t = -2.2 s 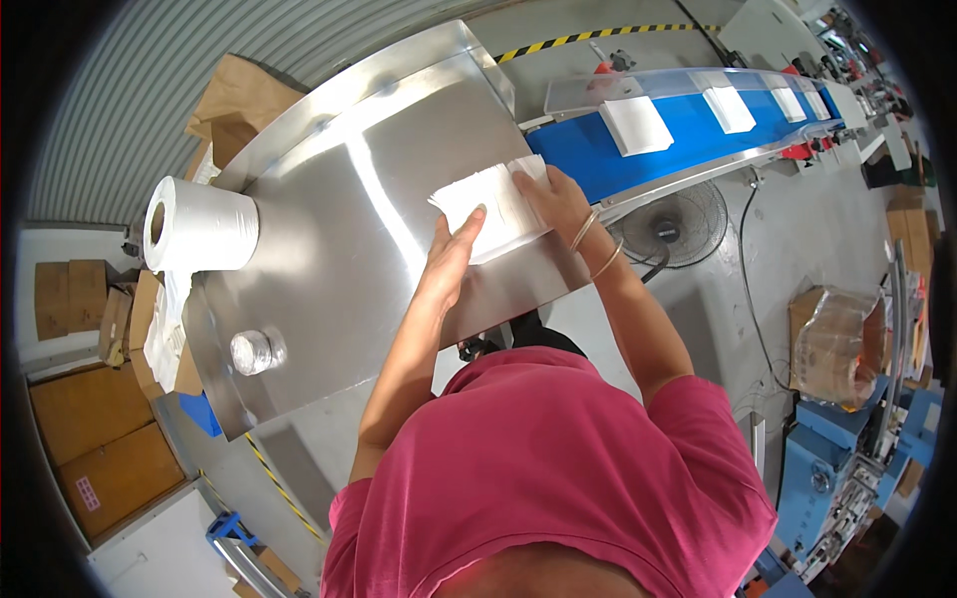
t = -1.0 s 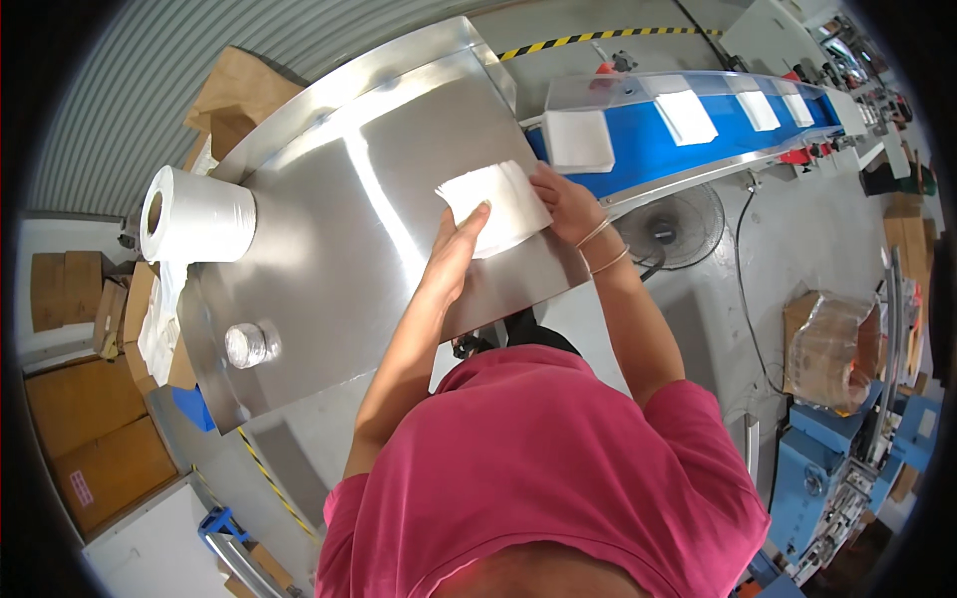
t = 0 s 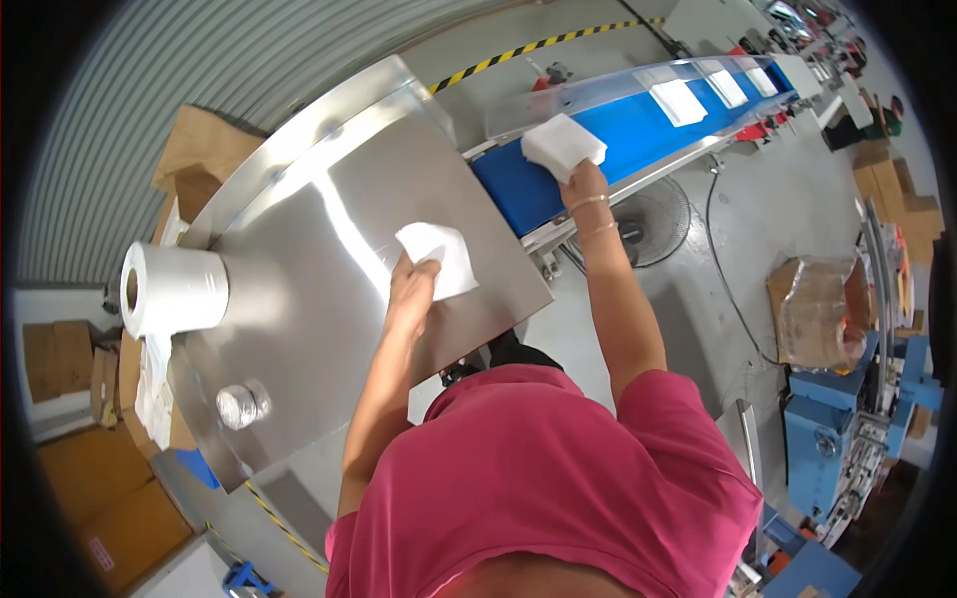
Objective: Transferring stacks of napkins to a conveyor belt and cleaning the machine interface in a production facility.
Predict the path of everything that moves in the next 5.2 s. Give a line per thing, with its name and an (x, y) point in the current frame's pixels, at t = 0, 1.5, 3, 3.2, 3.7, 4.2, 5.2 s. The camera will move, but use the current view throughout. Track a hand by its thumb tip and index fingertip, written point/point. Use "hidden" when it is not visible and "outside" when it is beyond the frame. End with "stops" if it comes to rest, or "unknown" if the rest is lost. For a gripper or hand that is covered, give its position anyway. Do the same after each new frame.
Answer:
small white napkin stack: (564, 147) (696, 94) hidden hidden hidden hidden hidden
small white napkin stack: (440, 256) (636, 116) hidden hidden hidden hidden hidden
left hand: (426, 266)/(410, 251) (445, 309)/(422, 283) (229, 559)/(232, 554) (205, 553)/(213, 553) outside outside outside
right hand: (550, 162)/(557, 148) (585, 114)/(584, 97) (292, 387)/(290, 384) (239, 394)/(235, 395) (202, 459)/(203, 457) (194, 482)/(194, 481) (255, 550)/(253, 549)

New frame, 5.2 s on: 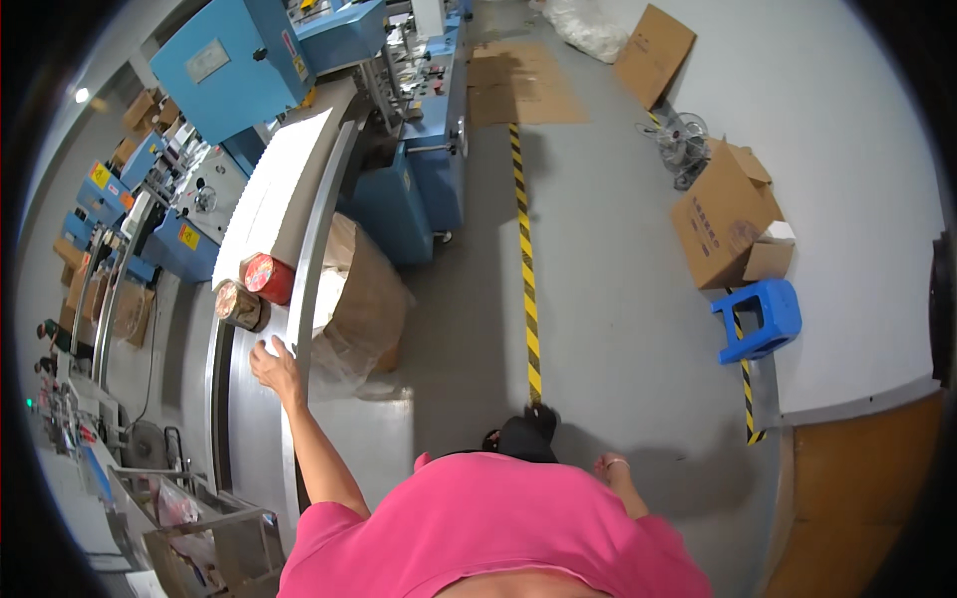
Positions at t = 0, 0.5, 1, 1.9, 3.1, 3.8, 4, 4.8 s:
crumpled wad of white napkins: hidden hidden hidden hidden (404, 305) (413, 215) (442, 182) (433, 102)
left hand: (273, 339)/(259, 341) (255, 381)/(244, 388) (389, 320)/(373, 311) (398, 309)/(396, 321) (401, 306)/(398, 312) (410, 219)/(411, 225) (411, 170)/(404, 179) (424, 125)/(420, 121)
right hand: (599, 455)/(597, 459) (587, 322)/(585, 324) (520, 330)/(519, 333) (544, 335)/(543, 339) (545, 334)/(547, 335) (410, 217)/(415, 208) (440, 179)/(445, 177) (441, 106)/(438, 94)

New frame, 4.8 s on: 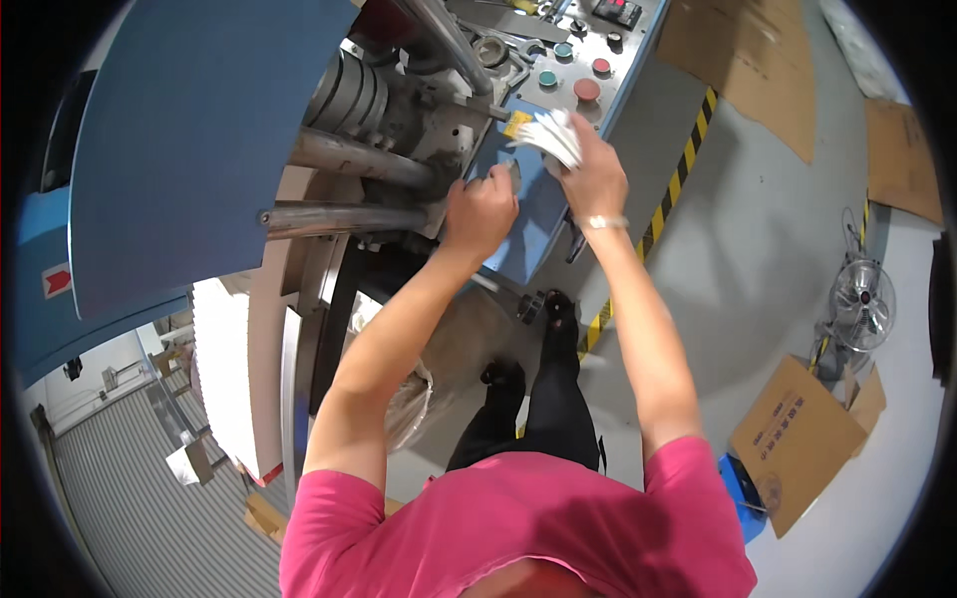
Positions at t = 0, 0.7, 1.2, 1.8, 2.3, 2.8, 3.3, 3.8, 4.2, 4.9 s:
crumpled wad of white napkins: (550, 138) (515, 146) (442, 129) (536, 126) (529, 148) (492, 272) (532, 112) (550, 112) (528, 199) (511, 178)
small stained paper-wrapped scraper: (508, 175) (456, 264) (460, 279) (470, 239) (461, 197) (497, 158) (501, 163) (475, 173) stops
left hand: (507, 193)/(498, 183) (479, 281)/(445, 257) (483, 301)/(451, 278) (487, 260)/(454, 234) (474, 222)/(442, 196) (495, 179)/(486, 151) (504, 202)/(493, 168) (465, 263)/(448, 244) (436, 355)/(424, 338) (442, 401)/(433, 386)
right hand: (567, 156)/(574, 120) (528, 171)/(511, 122) (454, 133)/(429, 122) (538, 154)/(529, 118) (542, 175)/(533, 136) (506, 272)/(485, 258) (550, 131)/(534, 104) (567, 130)/(551, 100) (540, 220)/(526, 187) (522, 200)/(527, 170)

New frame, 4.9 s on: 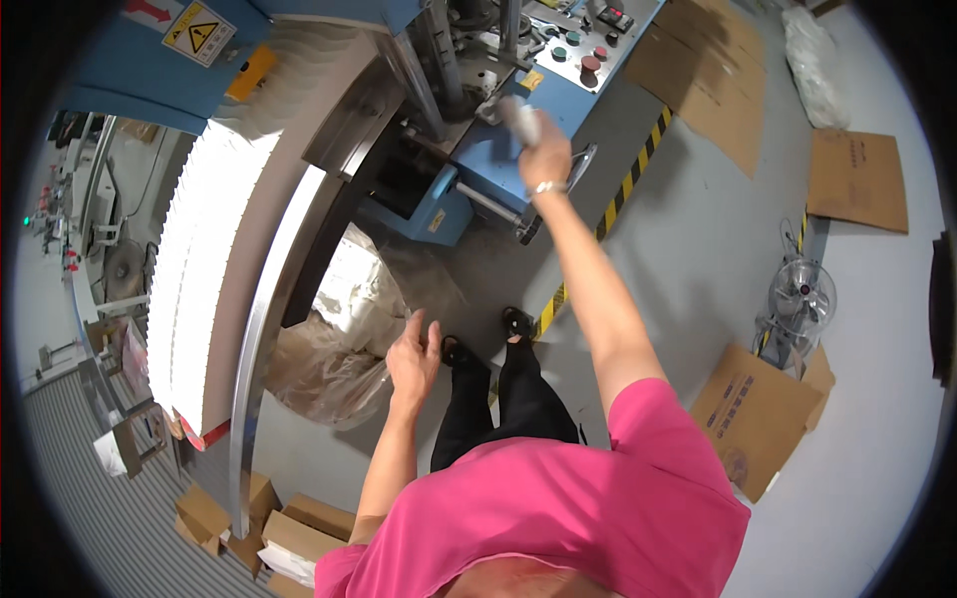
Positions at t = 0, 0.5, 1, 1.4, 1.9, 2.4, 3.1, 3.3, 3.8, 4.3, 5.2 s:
crumpled wad of white napkins: (522, 123) (564, 113) (499, 142) (518, 94) (442, 215) (531, 138) (567, 109) (521, 114) (507, 189) (477, 169) (330, 377)
small stained paper-wrapped scraper: (489, 111) (493, 111) (479, 127) (445, 280) (439, 251) (520, 127) (461, 134) stops
left hand: (434, 327)/(422, 313) (491, 126)/(472, 143) (466, 151)/(468, 162) (427, 307)/(427, 328) (413, 280)/(414, 300) (488, 152)/(489, 164) (476, 234)/(464, 232) (466, 307)/(460, 309) (418, 348)/(415, 348) (408, 376)/(407, 375) (367, 395)/(378, 397)
right hand: (528, 143)/(537, 118) (570, 108)/(562, 107) (509, 155)/(507, 137) (523, 106)/(522, 86) (462, 228)/(440, 209) (531, 165)/(529, 134) (565, 120)/(566, 98) (512, 132)/(518, 105) (523, 199)/(503, 176) (499, 185)/(472, 165) (336, 373)/(314, 357)

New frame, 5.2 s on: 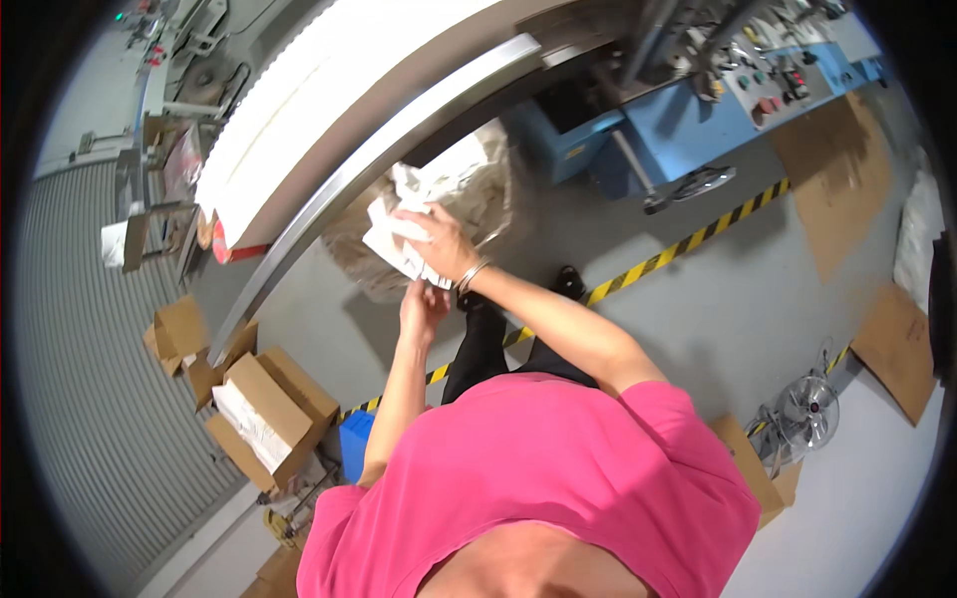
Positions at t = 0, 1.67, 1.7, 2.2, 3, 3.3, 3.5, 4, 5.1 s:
left hand: (419, 276)/(429, 283) (393, 217)/(392, 219) (392, 218)/(391, 220) (392, 220)/(393, 215) (384, 207)/(430, 214) (420, 226)/(441, 227) (411, 221)/(412, 205) (408, 235)/(398, 216) (427, 206)/(419, 190)
right hand: (411, 239)/(398, 212) (432, 222)/(432, 215) (433, 221)/(434, 214) (416, 221)/(419, 218) (514, 223)/(494, 213) (428, 234)/(424, 227) (475, 227)/(457, 225) (593, 225)/(573, 212) (453, 190)/(468, 180)

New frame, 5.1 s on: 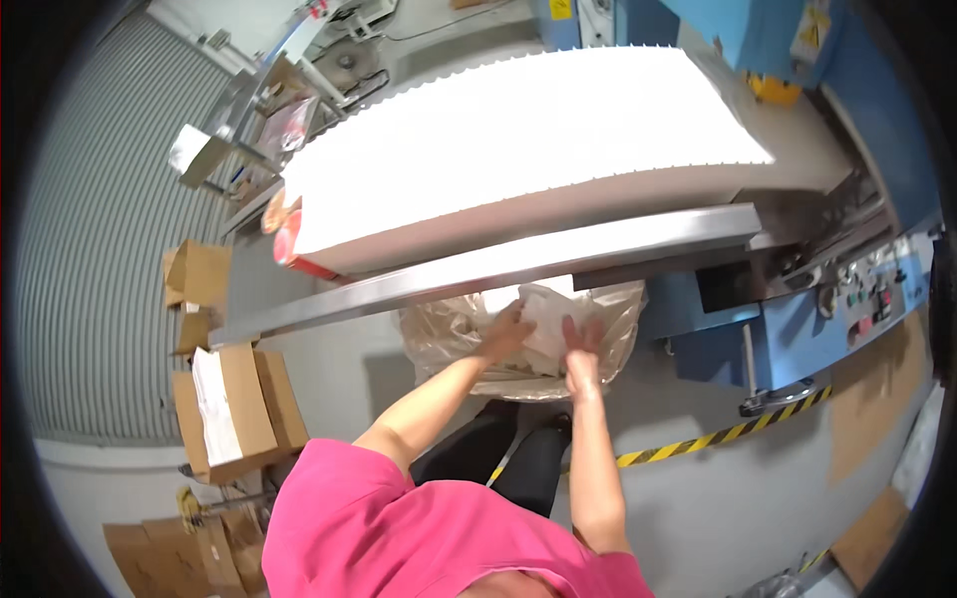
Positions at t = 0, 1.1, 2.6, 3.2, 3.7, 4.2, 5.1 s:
long row of white napkins: (501, 97) (501, 97) (503, 147) (513, 162) (507, 160) (501, 161) (376, 201)
left hand: (534, 323)/(530, 301) (408, 378)/(409, 355) (306, 205)/(329, 223) (358, 172)/(367, 176) (345, 173)/(357, 173) (346, 173)/(357, 173) (254, 223)/(269, 219)
right hand: (572, 321)/(585, 316) (555, 323)/(588, 318) (327, 212)/(322, 184) (613, 92)/(621, 88) (647, 92)/(647, 97) (636, 96)/(637, 96) (397, 148)/(449, 149)

